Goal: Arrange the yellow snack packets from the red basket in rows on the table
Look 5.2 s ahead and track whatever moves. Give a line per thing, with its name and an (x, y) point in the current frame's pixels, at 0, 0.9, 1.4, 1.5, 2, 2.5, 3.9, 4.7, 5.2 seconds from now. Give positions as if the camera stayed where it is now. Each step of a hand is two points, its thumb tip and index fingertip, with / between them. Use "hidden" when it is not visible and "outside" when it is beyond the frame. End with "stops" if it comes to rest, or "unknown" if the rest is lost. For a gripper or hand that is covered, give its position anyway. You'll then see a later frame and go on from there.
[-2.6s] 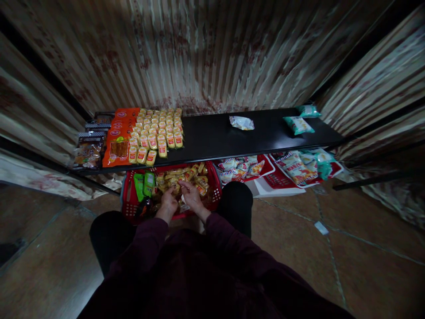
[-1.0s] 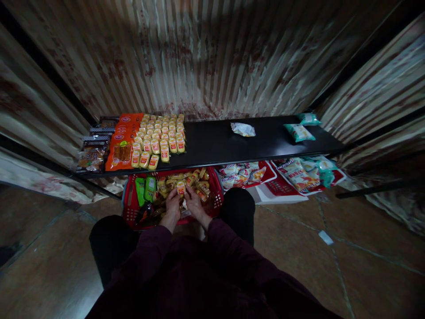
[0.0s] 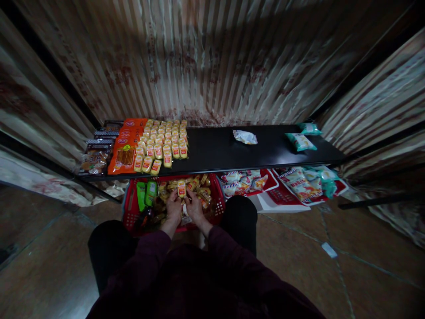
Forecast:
yellow snack packet with red label: (181, 189) (180, 182) (180, 178) (180, 177) (180, 169) (180, 165) (178, 158) stops
left hand: (182, 198)/(180, 187) (180, 192)/(178, 182) (179, 187)/(177, 177) (179, 186)/(177, 176) (177, 179)/(178, 172) (175, 172)/(177, 165) (175, 168)/(175, 161) stops
right hand: (185, 197)/(184, 187) (184, 190)/(182, 180) (183, 185)/(181, 176) (183, 184)/(181, 175) (183, 176)/(182, 169) (183, 170)/(183, 163) (182, 164)/(181, 157) stops

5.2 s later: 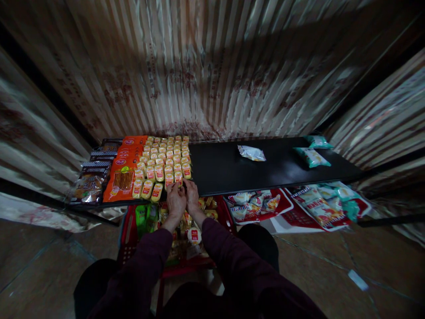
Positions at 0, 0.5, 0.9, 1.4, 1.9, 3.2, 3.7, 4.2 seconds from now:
left hand: (179, 190)/(181, 184) (180, 190)/(181, 184) (181, 191)/(182, 184) (180, 192)/(183, 184) (180, 196)/(184, 188) (174, 248)/(176, 246) unknown

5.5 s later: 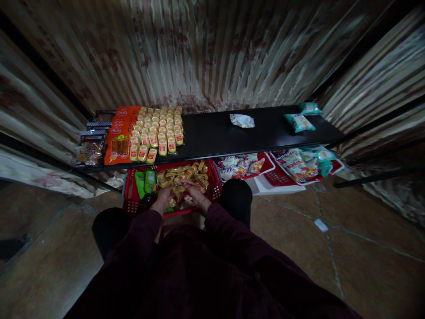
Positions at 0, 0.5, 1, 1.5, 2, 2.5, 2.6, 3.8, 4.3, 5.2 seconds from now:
yellow snack packet with red label: (179, 189) (178, 187) (179, 188) (179, 188) (178, 187) (178, 184) (179, 184) (184, 174) (184, 165) (183, 156)
left hand: (174, 187)/(172, 185) (172, 185)/(172, 185) (173, 185)/(173, 185) (174, 184)/(173, 185) (176, 185)/(174, 184) (176, 184)/(174, 182) (177, 185)/(175, 182) (182, 181)/(180, 172) (181, 172)/(182, 163) (180, 164)/(180, 157)
right hand: (183, 185)/(182, 183) (183, 183)/(182, 184) (183, 185)/(184, 187) (184, 186)/(184, 186) (182, 185)/(181, 186) (182, 185)/(182, 182) (183, 186)/(182, 182) (187, 180)/(185, 173) (187, 171)/(186, 163) (185, 161)/(185, 155)

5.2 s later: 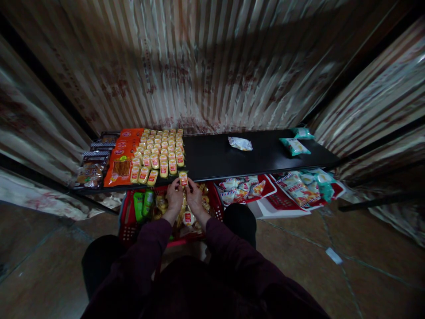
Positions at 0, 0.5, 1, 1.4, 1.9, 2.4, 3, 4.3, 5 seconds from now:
yellow snack packet with red label: (183, 179) (183, 173) (183, 170) (181, 166) stops
left hand: (180, 186)/(180, 179) (180, 181)/(181, 174) (180, 179)/(181, 172) (179, 177)/(181, 169) (180, 176)/(180, 168) (181, 177)/(183, 170) (180, 178)/(183, 171) (178, 181)/(181, 174) (175, 185)/(179, 177)
right hand: (186, 185)/(186, 178) (186, 178)/(186, 171) (185, 176)/(185, 167) (185, 174)/(185, 165) (184, 173)/(185, 164) (184, 173)/(185, 165) (184, 172)/(185, 165) (184, 178)/(185, 169) (184, 180)/(183, 170)

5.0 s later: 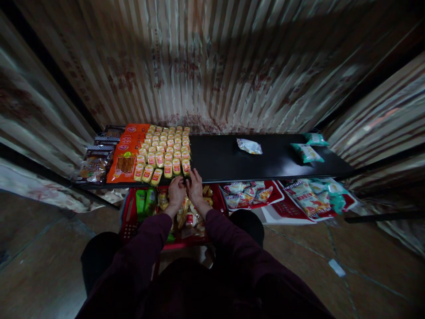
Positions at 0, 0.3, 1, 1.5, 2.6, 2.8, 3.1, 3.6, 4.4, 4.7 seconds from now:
yellow snack packet with red label: (157, 176) (157, 176) (157, 175) (156, 173) (157, 170) (157, 170) (158, 170) (159, 168) (159, 165) (158, 164)
left hand: (180, 185)/(184, 178) (176, 189)/(181, 184) (142, 178)/(140, 170) (145, 180)/(142, 172) (146, 179)/(140, 171) (146, 179)/(141, 171) (146, 179)/(140, 171) (151, 178)/(154, 172) (154, 177)/(157, 170) (153, 176)/(157, 169)
right hand: (189, 181)/(189, 171) (185, 186)/(182, 176) (153, 185)/(152, 175) (153, 183)/(150, 177) (153, 180)/(150, 174) (154, 179)/(149, 175) (155, 180)/(152, 172) (156, 180)/(156, 169) (158, 177)/(157, 164) (156, 176)/(157, 162)

